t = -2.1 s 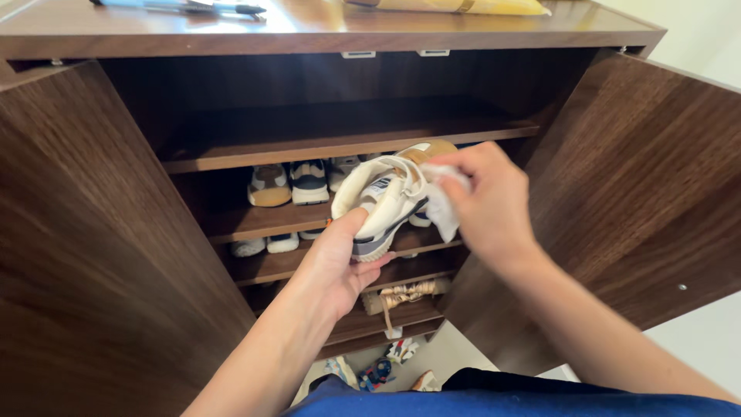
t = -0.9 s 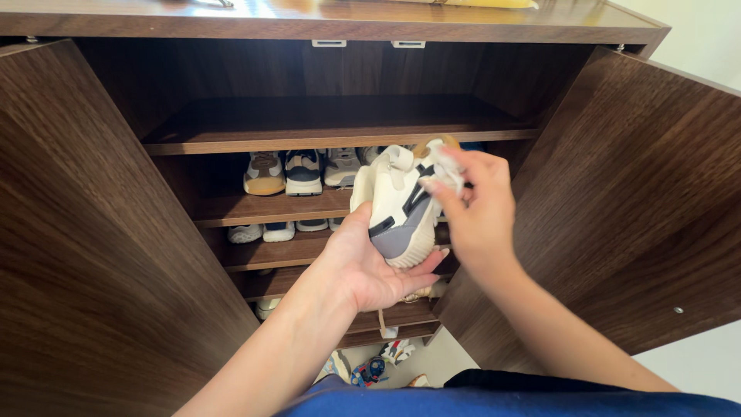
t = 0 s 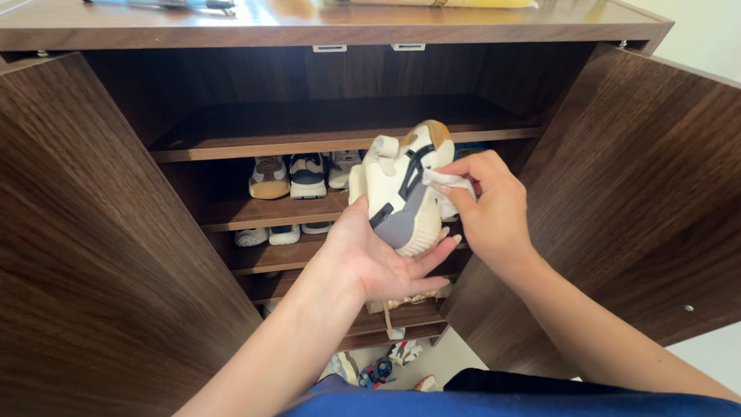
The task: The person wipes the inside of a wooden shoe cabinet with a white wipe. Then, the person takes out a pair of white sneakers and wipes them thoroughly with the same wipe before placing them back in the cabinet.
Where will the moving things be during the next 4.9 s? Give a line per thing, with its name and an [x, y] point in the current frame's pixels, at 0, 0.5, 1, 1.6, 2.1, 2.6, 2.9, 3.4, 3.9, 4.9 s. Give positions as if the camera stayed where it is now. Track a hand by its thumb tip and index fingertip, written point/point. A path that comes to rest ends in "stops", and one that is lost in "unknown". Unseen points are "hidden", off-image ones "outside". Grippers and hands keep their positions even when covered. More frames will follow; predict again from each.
white sneaker with black stripes and tan toe: [403, 189] [395, 179] [393, 183] [396, 184] [370, 171] [222, 114] [209, 109] [205, 101] [188, 91] [188, 91]
white wipe: [449, 189] [424, 213] [422, 216] [439, 197] [442, 148] [387, 160] [375, 162] [369, 155] [365, 153] [363, 168]
left hand: [370, 189]/[433, 205] [372, 189]/[428, 198] [368, 192]/[425, 208] [373, 199]/[426, 213] [339, 181]/[384, 201] [213, 106]/[199, 146] [242, 126]/[187, 138] [238, 136]/[181, 124] [226, 124]/[171, 112] [231, 136]/[225, 126]
right hand: [446, 187]/[438, 172] [436, 217]/[426, 202] [435, 219]/[422, 207] [442, 202]/[440, 188] [438, 134]/[447, 128] [384, 147]/[391, 140] [371, 149]/[378, 143] [364, 141]/[371, 136] [360, 139]/[370, 130] [358, 156]/[369, 144]

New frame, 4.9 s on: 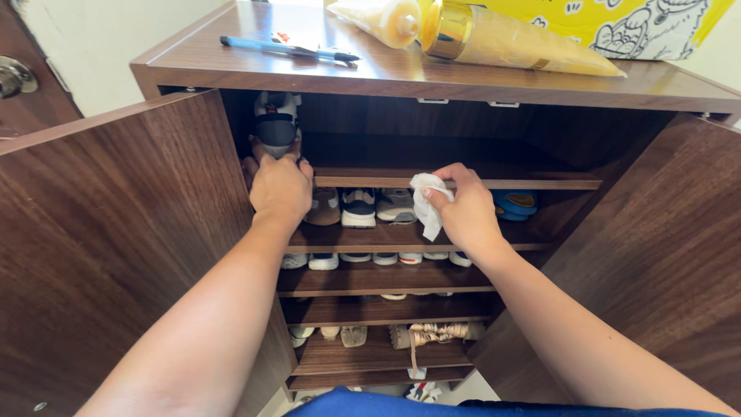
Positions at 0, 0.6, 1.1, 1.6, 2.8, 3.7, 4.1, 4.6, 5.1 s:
white wipe: [430, 203] [476, 238] [470, 249] [447, 237] [462, 255] [478, 334] [445, 354] [424, 363] [386, 375]
beige sneaker with black heel: [359, 207] [359, 207] [359, 207] [378, 196] [359, 233] [460, 267] [425, 288] [417, 295] [376, 300]
small white sock: hidden hidden hidden hidden [335, 222] [423, 261] [402, 275] [313, 276] hidden
left hand: [305, 163]/[298, 152] [330, 179]/[321, 171] [382, 228]/[377, 210] [381, 216]/[364, 181] [368, 255]/[344, 234] [446, 290]/[436, 281] [410, 295]/[399, 283] [283, 297]/[278, 287] [333, 315]/[329, 308]
right hand: [427, 191]/[437, 180] [476, 227]/[485, 217] [470, 239]/[476, 229] [445, 229]/[449, 219] [462, 247]/[464, 238] [456, 284]/[451, 286] [430, 294]/[414, 305] [408, 304]/[395, 317] [375, 307]/[362, 313]

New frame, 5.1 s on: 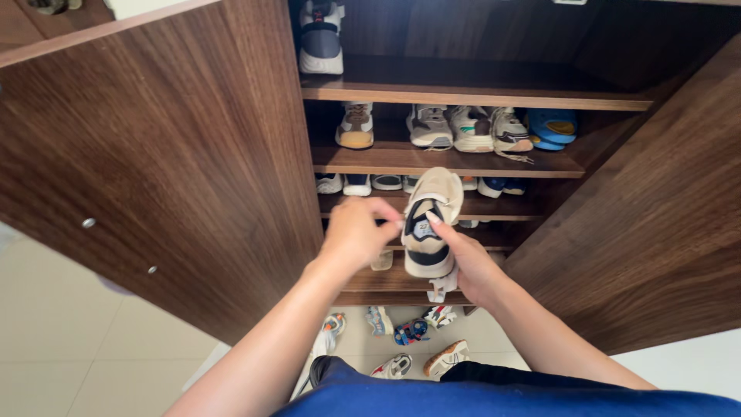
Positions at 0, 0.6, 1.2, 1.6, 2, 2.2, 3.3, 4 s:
white wipe: [445, 283] [465, 270] [480, 240] [502, 264] [568, 299] [575, 308] [555, 231] [554, 236]
beige sneaker with black heel: [432, 221] [445, 212] [408, 150] [405, 144] [404, 150] stops
left hand: [398, 227]/[393, 222] [444, 242]/[430, 227] [415, 167]/[401, 147] [404, 159]/[381, 120] [406, 207]/[378, 172] [411, 231]/[389, 201] [475, 249]/[451, 197] [450, 244]/[422, 196]
right hand: [436, 222]/[420, 232] [452, 210]/[434, 229] [481, 214]/[473, 214] [508, 250]/[501, 237] [576, 289]/[573, 273] [587, 298]/[581, 281] [571, 243]/[544, 208] [563, 247]/[541, 214]

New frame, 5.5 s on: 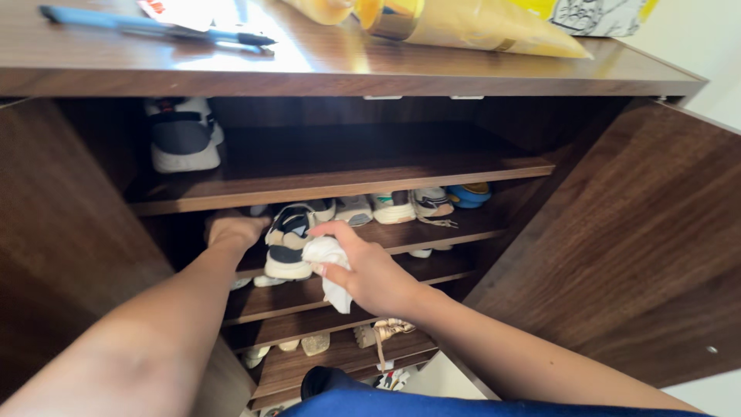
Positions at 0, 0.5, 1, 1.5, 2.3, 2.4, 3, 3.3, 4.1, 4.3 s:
white sneaker with black stripes and tan toe: hidden [202, 257] [295, 269] [367, 234] [370, 206] [368, 209] [377, 198] [369, 204] [364, 229] [377, 237]
white wipe: [330, 269] [321, 255] [352, 246] [430, 211] [397, 279] [400, 280] [413, 247] [421, 235] [414, 290] [455, 224]
left hand: [270, 218]/[244, 222] [203, 296]/[203, 281] [289, 338]/[279, 284] [375, 302]/[343, 254] [357, 270]/[334, 231] [357, 273]/[331, 235] [370, 250]/[364, 231] [368, 257]/[385, 237] [366, 280]/[365, 252] [385, 289]/[378, 256]
right hand: [321, 267]/[317, 236] [307, 247]/[305, 225] [339, 238]/[345, 222] [418, 202]/[428, 193] [399, 282]/[410, 268] [401, 284]/[409, 267] [415, 246]/[424, 224] [410, 249]/[418, 227] [400, 290]/[406, 275] [431, 217]/[446, 214]

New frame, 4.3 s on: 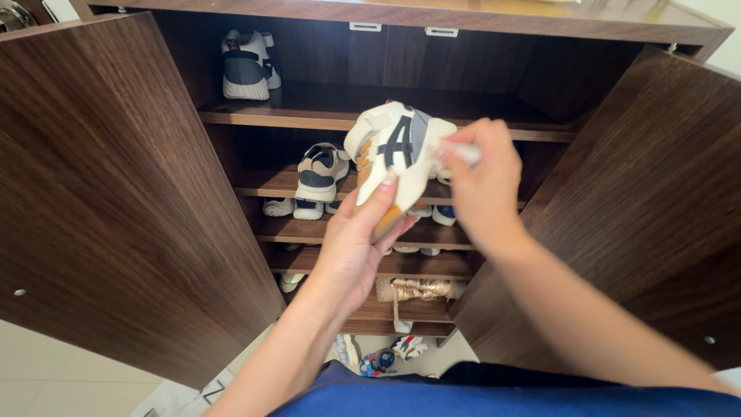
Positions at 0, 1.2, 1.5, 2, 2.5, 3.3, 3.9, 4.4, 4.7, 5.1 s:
white sneaker with black stripes and tan toe: [394, 160] [406, 163] [396, 148] [403, 164] [444, 220] [365, 169] [353, 173] [364, 178] [370, 184] [381, 187]
white wipe: [459, 154] [478, 137] [435, 185] [454, 152] [426, 164] [372, 188] [385, 187] [401, 180] [429, 147] [441, 143]
left hand: [386, 183]/[393, 176] [404, 193]/[398, 177] [390, 199]/[386, 167] [402, 202]/[368, 167] [409, 223]/[387, 148] [352, 122]/[334, 148] [340, 122]/[326, 149] [339, 129]/[330, 154] [344, 139]/[333, 161] [352, 143]/[342, 164]
right hand: [439, 146]/[451, 144] [465, 129]/[474, 128] [416, 183]/[426, 178] [458, 140]/[451, 130] [460, 184]/[438, 176] [363, 190]/[372, 178] [380, 181]/[385, 169] [386, 177]/[395, 172] [412, 141]/[420, 136] [430, 141]/[438, 139]

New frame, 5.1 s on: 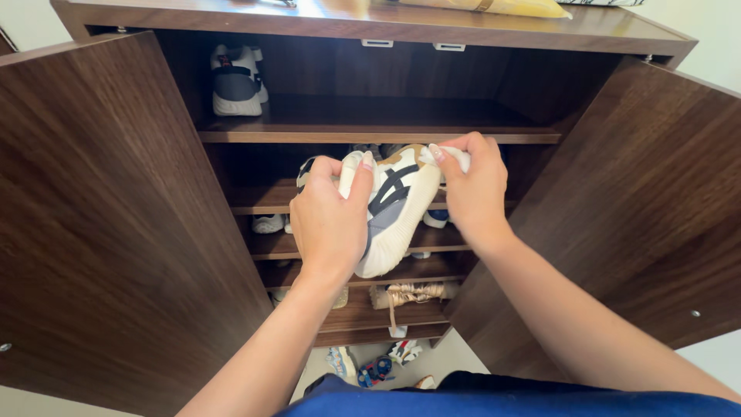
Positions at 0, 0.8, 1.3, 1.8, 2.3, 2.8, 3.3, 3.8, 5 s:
white sneaker with black stripes and tan toe: [394, 203] [411, 201] [416, 206] [398, 208] [383, 205] [391, 211] [377, 201] [383, 195] [395, 207]
white wipe: [447, 158] [452, 157] [452, 152] [425, 177] [411, 202] [447, 164] [418, 171] [410, 176] [431, 176]
left hand: [366, 161]/[351, 181] [401, 208]/[381, 197] [402, 204]/[383, 197] [391, 219]/[374, 212] [374, 215]/[358, 210] [368, 193]/[355, 197] [353, 185]/[343, 187] [381, 204]/[351, 181] [379, 196]/[353, 180]
right hand: [437, 156]/[443, 153] [442, 155]/[448, 148] [444, 153]/[450, 145] [418, 179]/[423, 169] [403, 201]/[408, 190] [442, 153]/[448, 154] [416, 169]/[422, 155] [404, 174]/[413, 162] [429, 182]/[434, 167]

